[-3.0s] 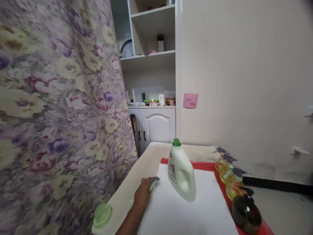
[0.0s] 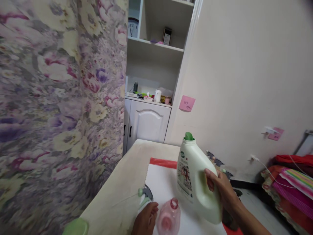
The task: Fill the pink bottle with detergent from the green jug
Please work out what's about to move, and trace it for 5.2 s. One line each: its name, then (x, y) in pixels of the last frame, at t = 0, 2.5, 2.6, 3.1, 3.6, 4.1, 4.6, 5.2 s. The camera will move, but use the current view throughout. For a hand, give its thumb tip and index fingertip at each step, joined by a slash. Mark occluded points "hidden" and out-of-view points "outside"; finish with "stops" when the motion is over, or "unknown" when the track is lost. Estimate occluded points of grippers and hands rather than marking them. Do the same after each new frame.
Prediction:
green detergent jug: (198, 181) (229, 216) (230, 217) (231, 217) (232, 217) (233, 217) (234, 218) (236, 218)
left hand: (156, 212)/(159, 207) (181, 207)/(184, 203) stops
right hand: (205, 169)/(213, 185) (228, 219)/(232, 215) (228, 219)/(233, 217) (229, 219)/(235, 215) (229, 217)/(234, 212) (230, 218)/(234, 213) (229, 217)/(233, 212) (228, 216)/(233, 212)

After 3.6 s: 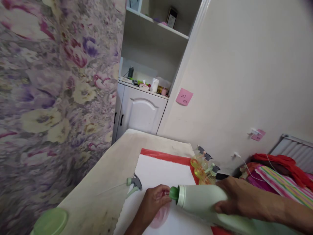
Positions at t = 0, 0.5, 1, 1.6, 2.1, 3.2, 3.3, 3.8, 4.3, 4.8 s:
green detergent jug: (221, 208) (222, 209) (223, 209) (225, 210) (226, 210) (228, 211) stops

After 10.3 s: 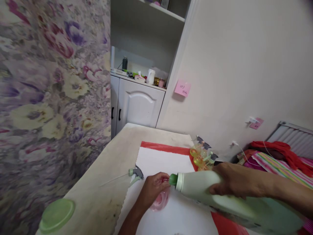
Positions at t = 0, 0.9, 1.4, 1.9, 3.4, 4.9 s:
green detergent jug: (225, 197) (208, 183) (170, 151) stops
translucent pink bottle: (159, 197) (160, 194) (160, 186) (160, 190) (165, 202) (162, 200)
grey and green spray head with tube: (136, 173) (136, 173) (136, 173) (136, 173) (136, 175) (165, 158)
left hand: (171, 183)/(171, 181) (167, 184)/(169, 180) (165, 188)/(167, 181) (161, 199)/(164, 180) (129, 176)/(135, 170) (177, 160)/(172, 153)
right hand: (212, 192)/(218, 190) (213, 167)/(220, 180) (181, 147)/(180, 157) (179, 153)/(178, 158) (165, 214)/(169, 189) (164, 216)/(167, 186)

